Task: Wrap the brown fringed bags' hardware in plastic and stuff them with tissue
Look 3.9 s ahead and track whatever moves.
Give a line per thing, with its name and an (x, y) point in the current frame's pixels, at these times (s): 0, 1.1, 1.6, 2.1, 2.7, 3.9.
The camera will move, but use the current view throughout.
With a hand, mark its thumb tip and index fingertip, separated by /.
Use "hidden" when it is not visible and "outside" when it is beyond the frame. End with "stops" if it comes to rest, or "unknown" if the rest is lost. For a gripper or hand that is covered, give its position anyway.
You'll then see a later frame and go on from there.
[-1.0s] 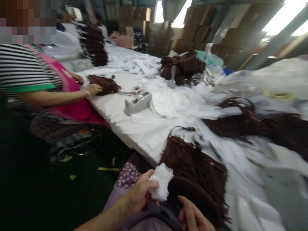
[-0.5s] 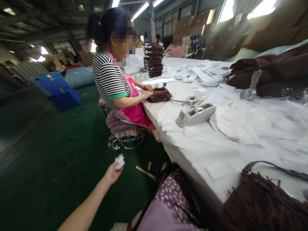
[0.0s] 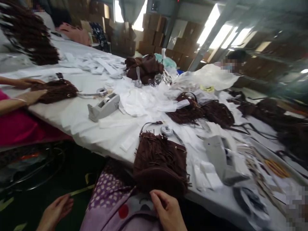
brown fringed bag: (161, 164) (162, 155) (173, 156) (173, 156) (173, 156) (162, 155)
left hand: (69, 187)/(70, 194) (153, 153)/(157, 145) (186, 164)/(199, 159) (219, 162)/(236, 162) outside (149, 165)/(155, 160)
right hand: (151, 191)/(147, 193) (179, 164)/(177, 160) (188, 170)/(196, 153) (205, 159)/(205, 146) (241, 158)/(242, 150) (172, 172)/(173, 154)

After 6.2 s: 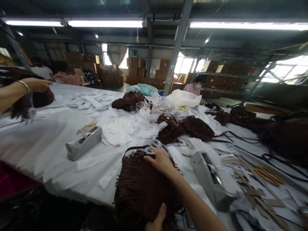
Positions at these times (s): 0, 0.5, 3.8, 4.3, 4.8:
brown fringed bag: (144, 189) (146, 177) hidden (146, 177) (147, 195)
small white wrapping sheet: hidden hidden hidden (187, 166) (170, 172)
right hand: (146, 156)/(149, 149) (155, 157)/(152, 153) (181, 142)/(181, 144) (191, 166)/(192, 164) unknown

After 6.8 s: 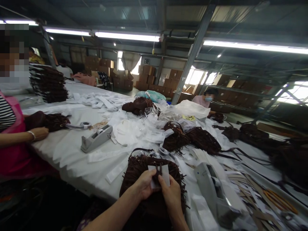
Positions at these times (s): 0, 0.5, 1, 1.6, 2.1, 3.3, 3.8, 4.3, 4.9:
small white wrapping sheet: (159, 175) (161, 178) (161, 177) (158, 176) (154, 174) (152, 174) (151, 173) (153, 177) (156, 176)
left hand: (157, 168)/(161, 171) (163, 171)/(161, 172) (159, 176)/(156, 170) (161, 171)/(161, 173) (157, 172)/(157, 171) (155, 179)/(153, 174) (153, 175)/(153, 172) (154, 169)/(155, 169) (157, 171)/(159, 176)
right hand: (159, 175)/(159, 174) (161, 179)/(161, 175) (161, 175)/(159, 174) (158, 178)/(159, 174) (158, 179)/(158, 175) (158, 178)/(158, 176) (155, 184)/(151, 178) (157, 174)/(155, 178) (163, 174)/(162, 175)

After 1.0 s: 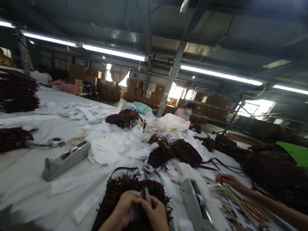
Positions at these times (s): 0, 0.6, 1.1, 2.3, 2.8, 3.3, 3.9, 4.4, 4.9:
small white wrapping sheet: (143, 200) (140, 201) (135, 198) (133, 198) (132, 197) (134, 203) (137, 200) (136, 196) (131, 195)
left hand: (141, 200)/(138, 192) (142, 194)/(144, 195) (139, 195)/(139, 194) (136, 205)/(134, 199) (134, 200)/(134, 196) (135, 192)/(136, 192) (138, 194)/(140, 200) (130, 182)/(132, 184) unknown
right hand: (143, 198)/(142, 197) (140, 203)/(142, 197) (139, 204)/(140, 198) (140, 204)/(140, 201) (135, 212)/(132, 205) (138, 198)/(136, 203) (145, 197)/(145, 197) (127, 188)/(127, 183) unknown

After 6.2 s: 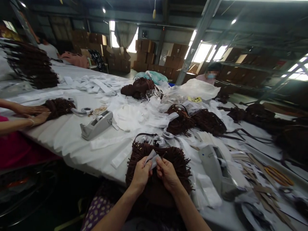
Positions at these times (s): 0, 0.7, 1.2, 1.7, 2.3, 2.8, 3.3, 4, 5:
small white wrapping sheet: (153, 158) (155, 165) (155, 165) (154, 166) (155, 166) (151, 166) stops
piece of clear tape: hidden hidden hidden hidden hidden hidden hidden (244, 202) (161, 174)
left hand: (153, 159)/(155, 160) (157, 169)/(160, 167) (155, 171)/(158, 167) (157, 169)/(155, 169) (154, 167)/(153, 170) (153, 167)/(152, 170) (154, 168)/(152, 170) (153, 168)/(152, 169) (153, 167)/(153, 168)

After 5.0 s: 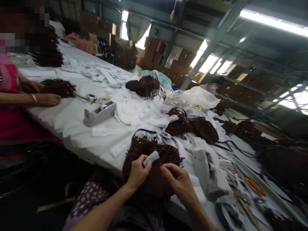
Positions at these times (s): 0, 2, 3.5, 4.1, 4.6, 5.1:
brown fringed bag: (153, 167) (153, 167) (153, 167) (160, 158) stops
small white wrapping sheet: (152, 158) (152, 154) (152, 158) (155, 153) (156, 164) (156, 164)
left hand: (151, 160)/(151, 161) (148, 150)/(150, 152) (153, 155)/(153, 160) (152, 152)/(150, 149) (146, 152)/(151, 151) (149, 150)/(153, 152)
right hand: (161, 167)/(159, 170) (150, 156)/(151, 160) (158, 155)/(156, 161) (166, 134)/(166, 134) (158, 136)/(157, 135) (163, 136)/(161, 138)

